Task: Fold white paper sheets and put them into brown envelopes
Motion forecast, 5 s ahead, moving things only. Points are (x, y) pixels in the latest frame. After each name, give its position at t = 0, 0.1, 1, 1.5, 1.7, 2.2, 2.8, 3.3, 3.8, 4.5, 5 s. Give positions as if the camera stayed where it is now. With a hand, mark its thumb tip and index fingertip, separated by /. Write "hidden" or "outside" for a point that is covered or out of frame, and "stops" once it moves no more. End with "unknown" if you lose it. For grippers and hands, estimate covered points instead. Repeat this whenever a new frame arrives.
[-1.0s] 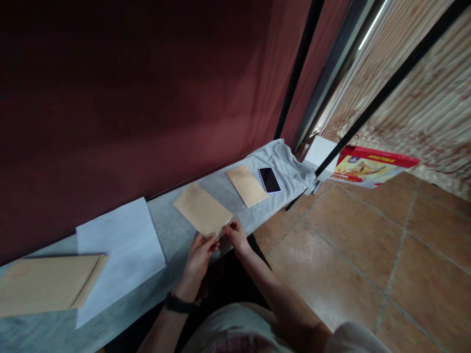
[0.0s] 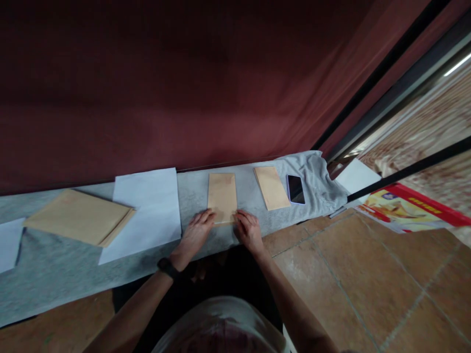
left hand: (211, 226)/(219, 217) (208, 226)/(219, 219) (218, 224)/(225, 215) (223, 222)/(226, 219) (220, 220)/(224, 220) (218, 220)/(223, 218) (223, 224)/(224, 216) (224, 223)/(224, 216) (216, 223)/(224, 218) (234, 209)/(236, 198) (230, 190)/(232, 179)
right hand: (239, 225)/(233, 218) (238, 227)/(231, 221) (234, 234)/(229, 224) (234, 234)/(230, 220) (230, 233)/(228, 220) (228, 230)/(226, 222) (234, 225)/(231, 220) stops

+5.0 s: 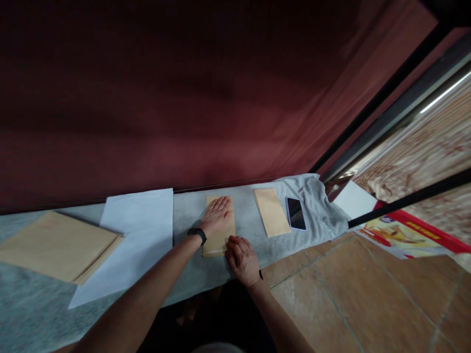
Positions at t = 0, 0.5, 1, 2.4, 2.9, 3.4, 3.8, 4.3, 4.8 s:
brown envelope: (219, 227) (221, 223) (221, 222) (221, 222) (225, 215) (219, 229) (215, 229) stops
left hand: (229, 213)/(232, 201) (221, 252)/(227, 236) (212, 254)/(219, 249) (210, 251)/(209, 235) (227, 244)/(222, 228) unknown
right hand: (230, 253)/(226, 246) (230, 254)/(226, 246) (233, 249)/(228, 246) (228, 262)/(228, 247) (232, 247)/(230, 247) (226, 253)/(219, 265) (227, 267)/(225, 251) stops

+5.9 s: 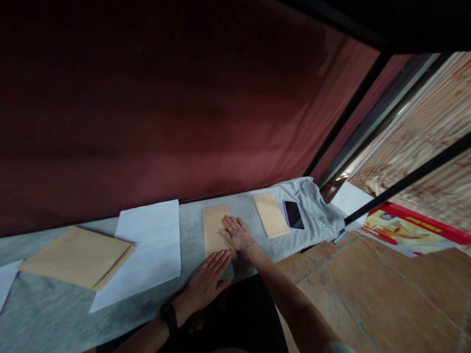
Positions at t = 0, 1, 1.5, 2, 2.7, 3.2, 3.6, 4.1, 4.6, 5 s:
brown envelope: (219, 232) (219, 232) (218, 228) (217, 229) (245, 223) (263, 219) (275, 216) stops
white paper sheet: (144, 253) (144, 253) (144, 253) (144, 253) (144, 253) (144, 253) (141, 258) (136, 261) (156, 265) (211, 257)
left hand: (227, 282)/(232, 259) (215, 281)/(220, 263) (211, 266)/(217, 262) (224, 256)/(220, 251) (230, 256)/(226, 252) (223, 271)/(221, 267) (193, 269)/(189, 257) (181, 276)/(178, 264) (198, 266)/(203, 256) (246, 272)/(247, 261)
right hand: (223, 233)/(222, 221) (235, 262)/(234, 250) unknown

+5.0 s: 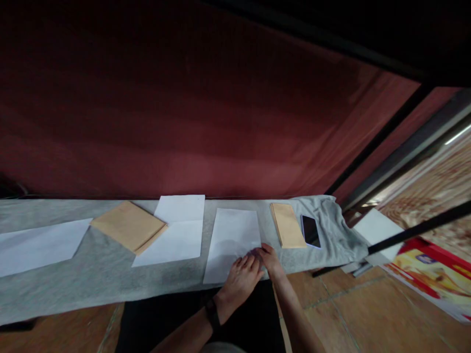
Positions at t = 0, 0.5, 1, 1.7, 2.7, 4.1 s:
white paper sheet: (235, 244) (246, 236) (245, 231) (245, 231) (254, 234) (255, 242)
left hand: (258, 272)/(260, 262) (237, 260)/(235, 243) (235, 224)/(238, 214) (230, 214)/(227, 205) (230, 259)/(228, 241) (221, 264)/(225, 264)
right hand: (255, 246)/(256, 251) (260, 242)/(260, 234) (239, 222)/(239, 214) (246, 222)/(250, 212) (256, 254)/(260, 241) (273, 273)/(265, 260)

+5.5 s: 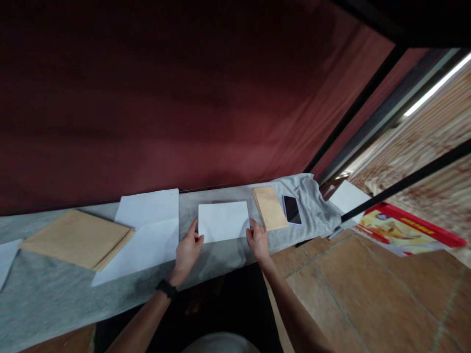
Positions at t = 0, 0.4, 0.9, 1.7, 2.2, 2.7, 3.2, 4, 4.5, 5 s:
left hand: (201, 236)/(196, 221) (206, 234)/(206, 223) (220, 223)/(218, 211) (214, 222)/(206, 211) (210, 225)/(202, 214) (232, 231)/(229, 218) (237, 220)/(236, 209) (210, 230)/(205, 217) (211, 229)/(205, 217) unknown
right hand: (250, 230)/(248, 221) (243, 230)/(243, 218) (224, 219)/(225, 210) (218, 228)/(221, 216) (238, 233)/(244, 220) (239, 233)/(244, 221) (238, 233)/(243, 221) (228, 231)/(231, 217) (235, 225)/(240, 213) (227, 242)/(231, 228)

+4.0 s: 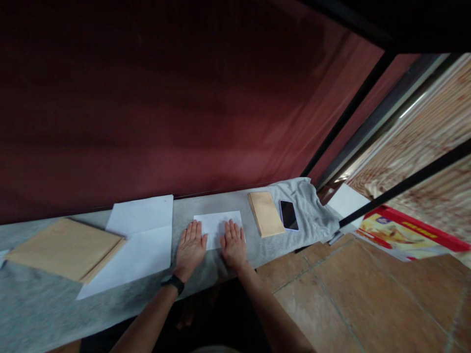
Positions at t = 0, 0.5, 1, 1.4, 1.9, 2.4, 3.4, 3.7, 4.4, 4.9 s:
white paper sheet: (218, 230) (217, 229) (217, 230) (219, 209) (218, 230) stops
right hand: (223, 238)/(227, 224) (230, 232)/(235, 219) (221, 250)/(226, 235) (225, 228)/(220, 220) (243, 233)/(241, 229) (220, 244)/(221, 230) (217, 228)/(220, 217) (226, 227)/(231, 215) (210, 233)/(214, 221) (231, 229)/(238, 218)

